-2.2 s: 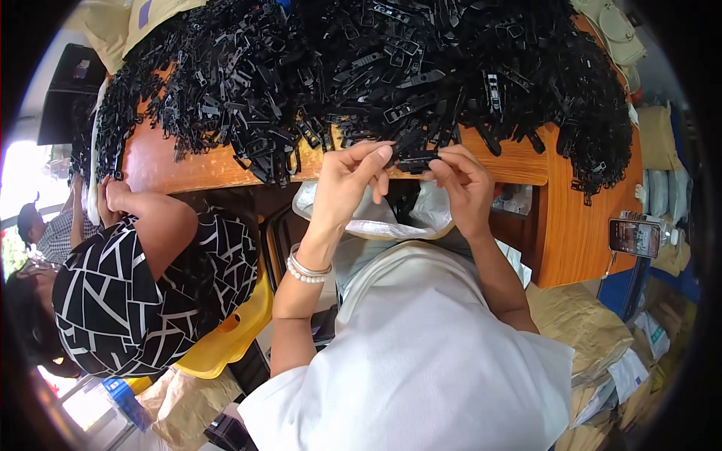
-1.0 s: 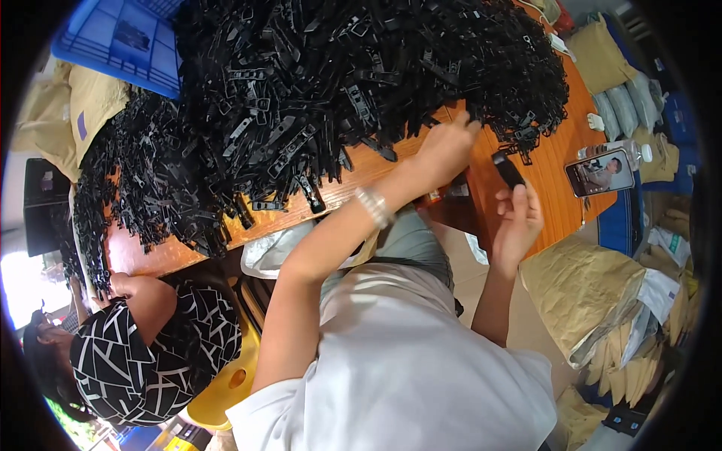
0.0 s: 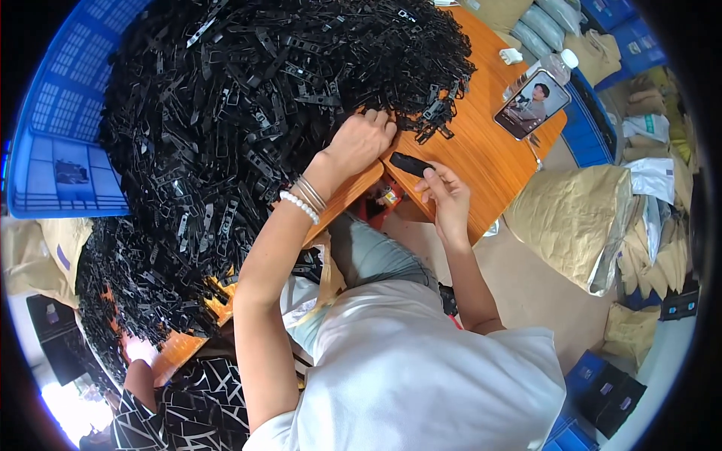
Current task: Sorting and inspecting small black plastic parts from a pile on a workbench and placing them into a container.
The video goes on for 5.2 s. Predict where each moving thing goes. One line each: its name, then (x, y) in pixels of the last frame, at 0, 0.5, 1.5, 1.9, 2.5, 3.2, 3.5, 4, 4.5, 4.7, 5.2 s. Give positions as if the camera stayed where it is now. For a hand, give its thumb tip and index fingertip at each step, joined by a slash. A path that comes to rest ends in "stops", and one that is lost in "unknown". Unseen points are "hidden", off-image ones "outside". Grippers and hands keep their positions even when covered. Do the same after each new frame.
black plastic latch body: (412, 165) (409, 164) (347, 216) (301, 253) hidden hidden hidden hidden hidden hidden hidden
black plastic cover strip: hidden hidden (292, 203) (288, 240) hidden hidden hidden hidden hidden hidden hidden
black plastic latch body: hidden hidden hidden hidden hidden hidden hidden (155, 288) (265, 272) (275, 280) (278, 260)
left hand: (381, 135)/(379, 131) (370, 132)/(380, 111) (292, 200)/(287, 196) (299, 263)/(283, 234) (290, 296)/(277, 270) (159, 276)/(159, 279) (155, 272)/(157, 277) (165, 285)/(154, 281) (249, 269)/(266, 249) (254, 273)/(279, 256) (259, 268)/(267, 252)
right hand: (429, 170)/(423, 164) (426, 169)/(421, 164) (367, 212)/(355, 198) (320, 247)/(308, 230) (296, 270)/(283, 260) (307, 272)/(300, 272) (317, 252)/(312, 251) (387, 119)/(395, 113) (315, 224)/(305, 223) (288, 261)/(277, 263) (294, 263)/(283, 256)

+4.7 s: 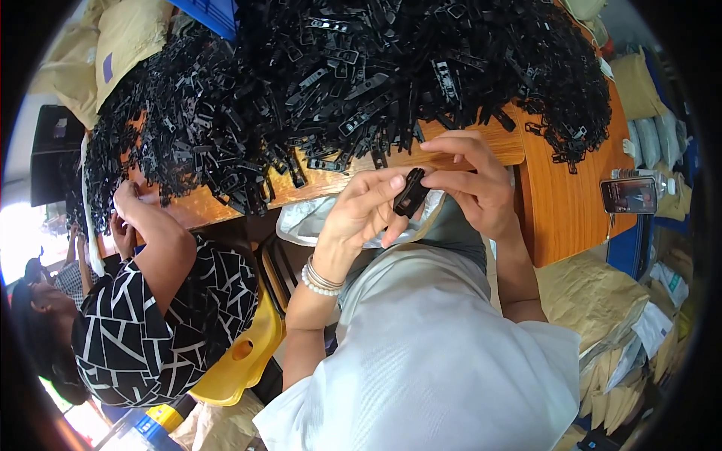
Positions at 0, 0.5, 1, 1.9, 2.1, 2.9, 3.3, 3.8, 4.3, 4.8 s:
black plastic latch body: (411, 193) (427, 176) (413, 159) (380, 177) (380, 183) (411, 174) (397, 170) (383, 180) (384, 201) hidden
black plastic cover strip: hidden hidden hidden hidden hidden hidden (318, 111) (379, 160) (378, 195) hidden
left hand: (392, 173)/(422, 173) (399, 171)/(409, 161) (345, 134)/(340, 127) (385, 181)/(385, 180) (394, 195)/(391, 182) (284, 66)/(275, 69) (306, 103)/(317, 103) (381, 198)/(373, 162) (379, 211)/(378, 185) (237, 120)/(229, 125)
right hand: (442, 183)/(434, 178) (444, 188)/(442, 175) (430, 164)/(425, 156) (404, 190)/(406, 180) (401, 195)/(402, 175) (432, 181)/(425, 165) (419, 176)/(411, 156) (403, 183)/(397, 160) (406, 199)/(397, 173) (414, 211)/(405, 204)

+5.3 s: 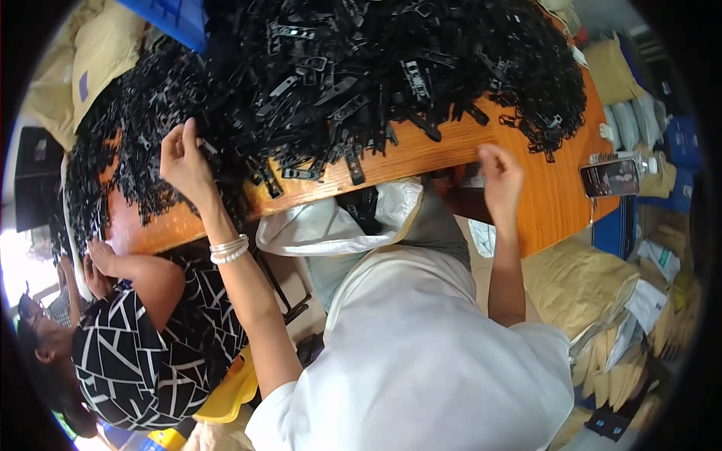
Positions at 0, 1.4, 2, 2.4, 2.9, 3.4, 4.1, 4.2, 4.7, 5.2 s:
black plastic latch body: hidden (413, 173) (378, 186) (367, 193) (388, 179) (390, 195) (359, 179) (356, 181) (362, 195) (354, 206)
black plastic cover strip: hidden hidden hidden hidden hidden hidden (318, 143) (348, 154) (351, 180) hidden
left hand: (190, 120)/(188, 124) (369, 182)/(358, 180) (346, 179)/(359, 206) (384, 196)/(379, 194) (344, 149)/(342, 147) (239, 36)/(238, 35) (317, 136)/(331, 126) (344, 161)/(346, 152) (362, 209)/(354, 168) (316, 194)/(311, 170)
right hand: (481, 154)/(479, 150) (425, 183)/(419, 178) (399, 188)/(400, 182) (391, 204)/(394, 189) (402, 190)/(397, 171) (408, 202)/(402, 185) (386, 182)/(376, 160) (382, 186)/(373, 164) (378, 184)/(372, 153) (374, 199)/(365, 182)

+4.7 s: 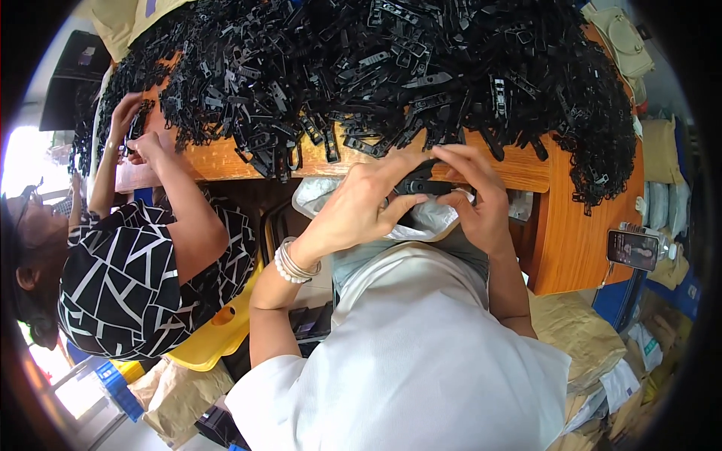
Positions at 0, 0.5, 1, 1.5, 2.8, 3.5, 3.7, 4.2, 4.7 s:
black plastic latch body: (425, 187) (409, 195) hidden hidden hidden hidden hidden hidden hidden
black plastic latch body: hidden hidden hidden (332, 113) (426, 182) (420, 185) (441, 186) (401, 183) (385, 188)
black plastic lever: hidden hidden hidden hidden hidden hidden hidden (368, 160) (382, 185)
left hand: (421, 200)/(426, 159) (376, 172)/(378, 147) (269, 93)/(277, 83) (341, 115)/(332, 87) (432, 197)/(429, 172) (428, 202)/(427, 178) (394, 183)/(386, 170) (348, 173)/(351, 174) (401, 193)/(398, 192)
right hand: (442, 182)/(447, 151) (430, 194)/(427, 175) (484, 199)/(478, 192) (570, 186)/(576, 180) (473, 192)/(480, 180) (436, 206)/(438, 184) (444, 203)/(449, 186) (417, 188)/(419, 183) (407, 202)/(410, 189)

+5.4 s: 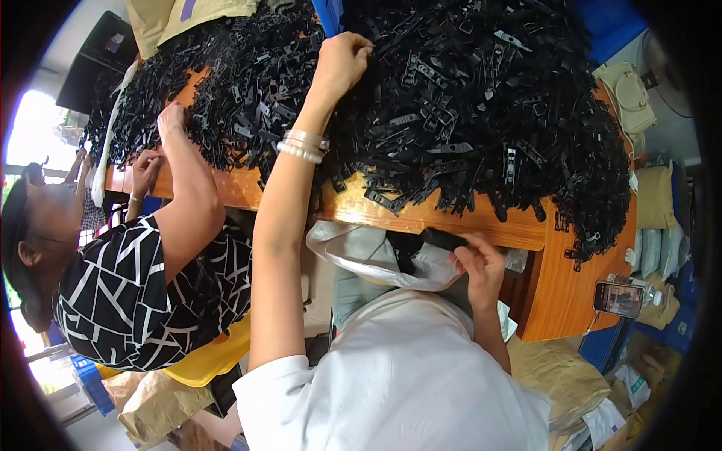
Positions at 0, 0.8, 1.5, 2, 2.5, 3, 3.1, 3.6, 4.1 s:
black plastic latch body: (443, 239) (430, 251) (441, 228) (434, 241) (425, 248) hidden hidden hidden hidden
black plastic cover strip: hidden hidden (436, 208) (432, 223) (421, 241) hidden hidden hidden hidden
left hand: (369, 48)/(370, 43) (360, 32)/(357, 30) (415, 228)/(434, 192) (429, 252)/(433, 215) (419, 262)/(422, 236) (292, 157)/(297, 148) (289, 152)/(294, 141) (287, 138)/(291, 135) (304, 134)/(298, 126)
right hand: (459, 248)/(459, 235) (446, 259)/(446, 246) (458, 236)/(459, 219) (449, 245)/(455, 215) (442, 253)/(446, 232) (438, 268)/(436, 254) (438, 268)/(436, 256) (444, 267)/(439, 257) (517, 233)/(518, 228)

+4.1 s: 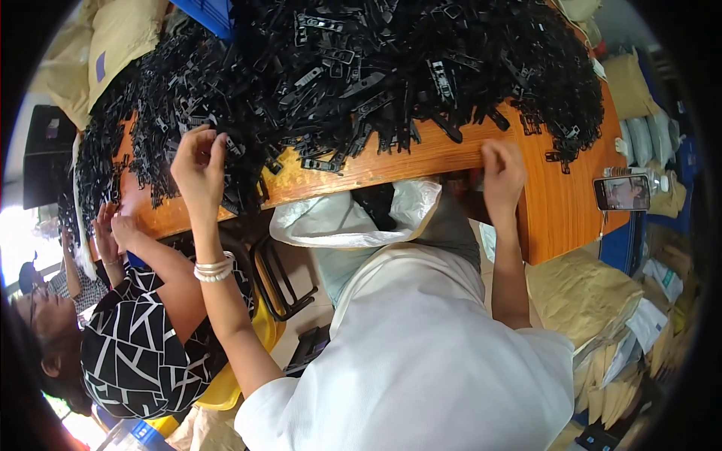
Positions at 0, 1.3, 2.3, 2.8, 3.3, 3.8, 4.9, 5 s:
black plastic latch body: (217, 140) (425, 189) (367, 188) (361, 196) (353, 207) (391, 184) stops
black plastic lever: hidden hidden (341, 184) (352, 197) hidden hidden hidden hidden
left hand: (223, 137)/(215, 132) (331, 172)/(331, 166) (334, 198)/(327, 183) (348, 213)/(342, 195) (368, 209)/(363, 206) (268, 92)/(270, 85) (277, 66)/(278, 70) (278, 64)/(278, 69)
right hand: (484, 151)/(483, 146) (435, 193)/(431, 186) (383, 183)/(379, 187) (378, 190)/(378, 194) (376, 204)/(375, 192) (410, 187)/(404, 178) (406, 190)/(402, 182) unknown

